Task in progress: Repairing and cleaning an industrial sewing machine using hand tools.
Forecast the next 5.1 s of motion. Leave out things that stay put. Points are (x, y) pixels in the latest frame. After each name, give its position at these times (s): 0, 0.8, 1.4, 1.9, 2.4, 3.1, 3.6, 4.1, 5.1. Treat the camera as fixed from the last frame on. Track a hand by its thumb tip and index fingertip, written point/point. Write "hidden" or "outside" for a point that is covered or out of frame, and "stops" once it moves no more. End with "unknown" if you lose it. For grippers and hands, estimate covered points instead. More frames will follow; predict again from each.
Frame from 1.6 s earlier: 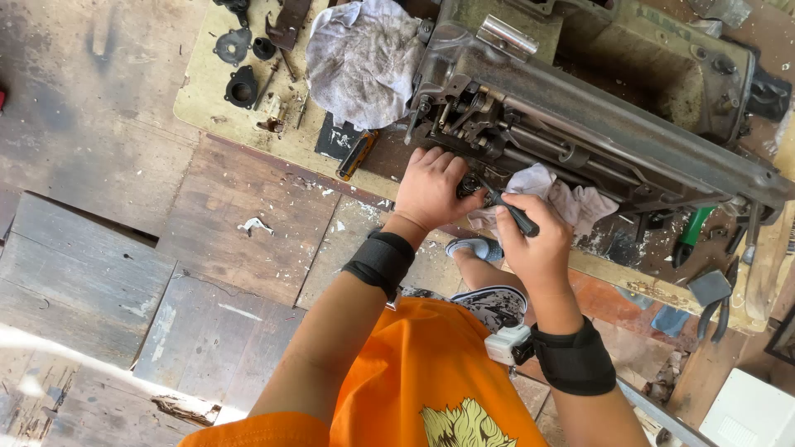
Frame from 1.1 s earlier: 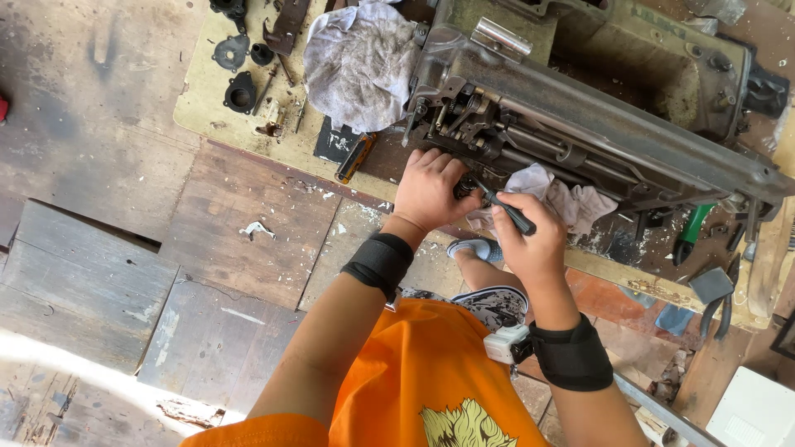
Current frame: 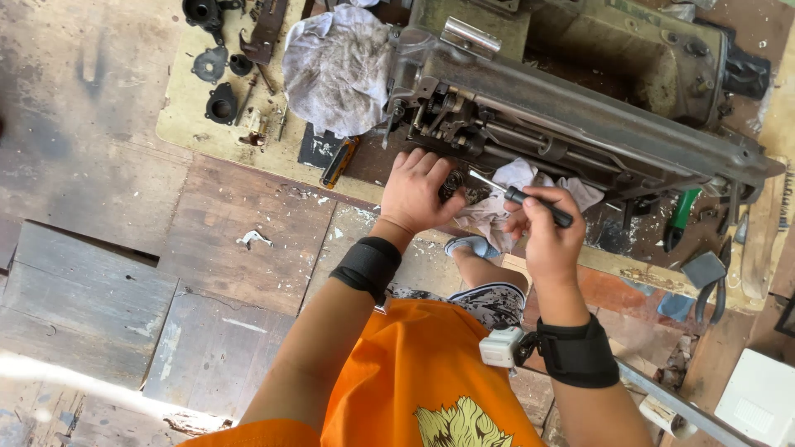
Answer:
black-handled flathead screwdriver: (522, 199) (503, 260) (512, 236) (539, 216) (501, 209) (486, 214) (483, 212) (463, 214) (485, 214)
right hand: (532, 200)/(526, 193) (496, 264)/(495, 254) (503, 233)/(505, 228) (547, 218)/(542, 209) (490, 214)/(496, 201) (483, 220)/(487, 205) (482, 216)/(487, 205) (455, 216)/(462, 204) (478, 215)/(484, 197)

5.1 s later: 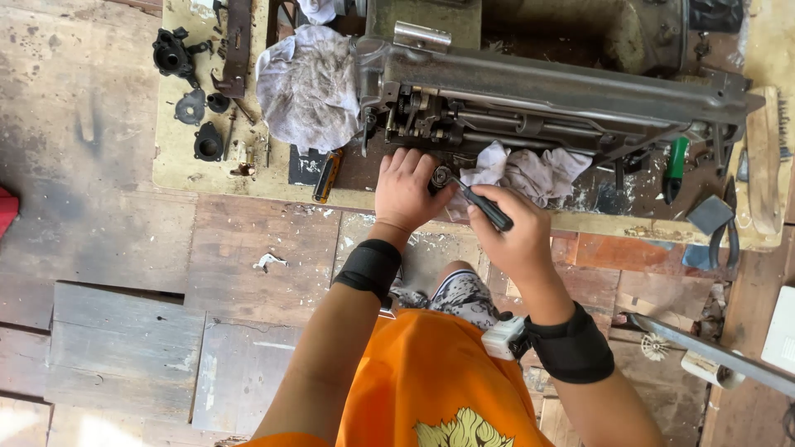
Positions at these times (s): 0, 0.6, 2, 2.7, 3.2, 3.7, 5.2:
black-handled flathead screwdriver: (479, 202) (499, 180) (474, 183) (475, 193) (473, 192) (471, 195) (495, 185)
right hand: (473, 204)/(476, 186) (494, 187)/(493, 170) (465, 188)/(468, 173) (465, 195)/(467, 179) (464, 193)/(466, 179) (463, 195)/(466, 182) (488, 188)/(485, 175)

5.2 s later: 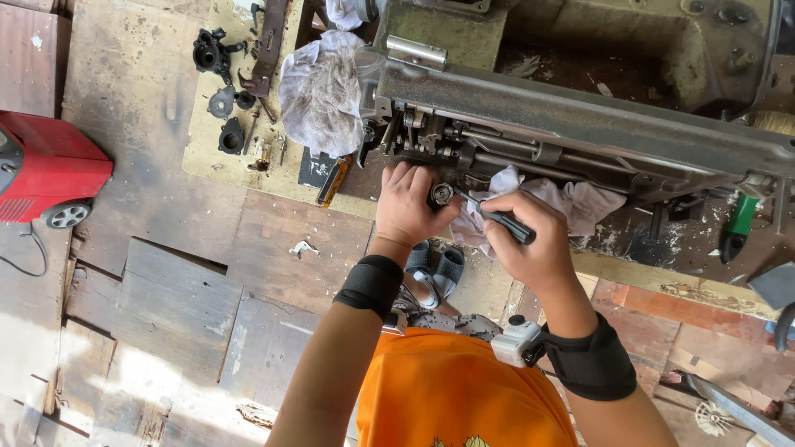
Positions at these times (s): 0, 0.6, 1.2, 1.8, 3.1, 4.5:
black-handled flathead screwdriver: (497, 219) (479, 220) (481, 209) (488, 217) (487, 230) (485, 222)
left hand: (457, 198)/(434, 184) (442, 204)/(438, 173) (458, 196)/(430, 177) (453, 203)/(436, 179) (460, 201)/(444, 177) (458, 201)/(448, 172)
right hand: (488, 220)/(487, 206) (469, 223)/(468, 206) (473, 212)/(483, 201) (481, 218)/(491, 210) (479, 231)/(489, 221) (477, 222)/(483, 210)

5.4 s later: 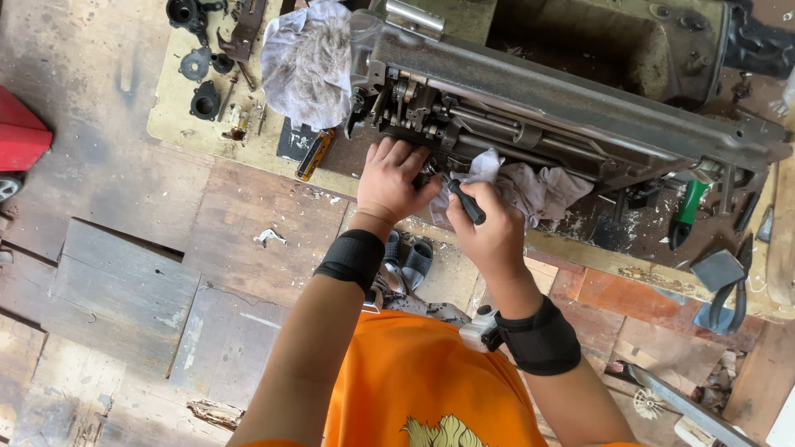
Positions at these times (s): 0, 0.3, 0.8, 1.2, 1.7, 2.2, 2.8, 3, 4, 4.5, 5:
black-handled flathead screwdriver: (462, 197) (458, 194) (463, 193) (460, 193) (466, 190) (466, 194) (467, 191) (469, 192) (470, 195) (447, 209) (436, 213)
small round metal rotary hook: (426, 173) (425, 172) (427, 169) (426, 167) (426, 168) (427, 166) (426, 166) (423, 168) (423, 168) (412, 179) (411, 183)
left hand: (439, 178)/(427, 148) (439, 175)/(426, 148) (438, 175)/(426, 147) (438, 174)/(425, 146) (438, 171)/(425, 145) (437, 172)/(426, 145) (437, 173)/(426, 146) (433, 176)/(425, 148) (426, 177)/(414, 158) (409, 192)/(421, 164) (410, 192)/(420, 164)
right hand: (453, 195)/(464, 188) (450, 194)/(459, 186) (452, 191)/(461, 184) (451, 191)/(461, 185) (455, 191)/(465, 180) (456, 194)/(465, 185) (456, 192)/(464, 184) (462, 196)/(467, 182) (464, 204)/(470, 186) (442, 214)/(447, 197) (431, 217)/(438, 201)

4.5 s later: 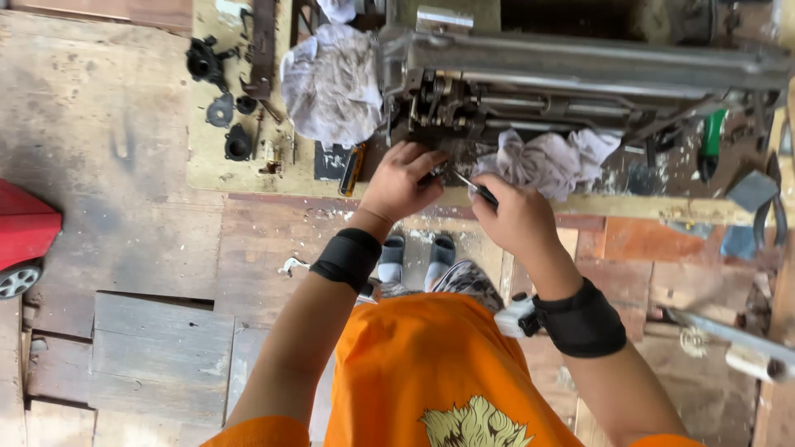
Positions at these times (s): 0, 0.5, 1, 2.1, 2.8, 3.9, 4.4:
black-handled flathead screwdriver: (478, 190) (469, 197) (474, 196) (472, 194) (508, 168) (491, 152) (500, 145)
small round metal rotary hook: (437, 170) (438, 174) (440, 168) (440, 169) (439, 168) (453, 169) (466, 167)
left hand: (436, 183)/(444, 153) (437, 182)/(444, 154) (441, 180)/(445, 150) (441, 177)/(446, 151) (446, 185)/(432, 150) (469, 184)/(461, 146) (473, 183)/(471, 148)
right hand: (475, 196)/(476, 178) (464, 201)/(467, 184) (470, 202)/(472, 188) (466, 197)/(468, 183) (481, 173)/(509, 163) (473, 161)/(483, 148) (489, 162)/(498, 163)

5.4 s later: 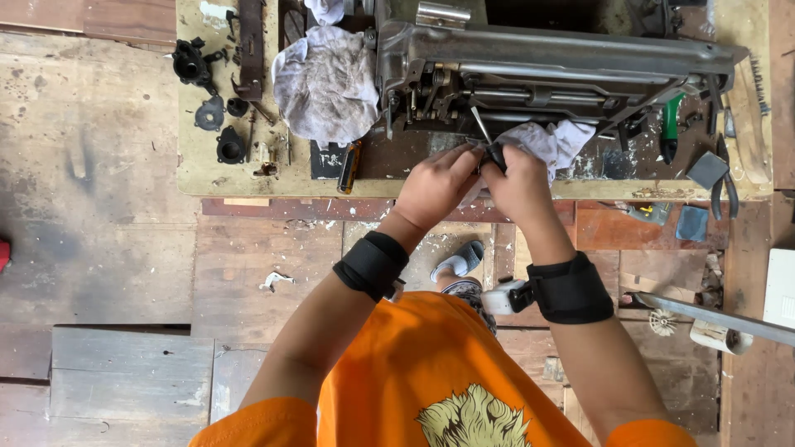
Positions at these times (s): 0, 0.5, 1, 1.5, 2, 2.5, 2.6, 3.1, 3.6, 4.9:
black-handled flathead screwdriver: (489, 144) (498, 146) (548, 149) (518, 171) (502, 166) (475, 163) (476, 159) (493, 161) (454, 164) (455, 151)
small round metal rotary hook: (478, 177) (481, 185) (474, 172) (465, 164) (466, 157) (457, 161) (455, 162) (448, 162) hidden hidden
crumpled white cleaning rag: (544, 144) (545, 144) (538, 143) (545, 147) (542, 151) (547, 149) (546, 151) (533, 156) (532, 155) (525, 156)
left hand: (479, 173)/(478, 149) (481, 203)/(486, 168) (467, 192)/(486, 153) (464, 182)/(474, 148) (461, 170)/(471, 139) (465, 178)/(462, 143) (461, 174)/(461, 145) (449, 174)/(455, 137) (442, 169)/(449, 117) (432, 159)/(442, 143)
right hand: (486, 161)/(493, 162) (494, 160)/(499, 159) (533, 162)/(532, 161) (502, 170)/(508, 162) (492, 173)/(499, 164) (472, 174)/(478, 156) (471, 170)/(473, 156) (479, 169)/(480, 171) (449, 171)/(456, 146) (453, 169)/(450, 145)

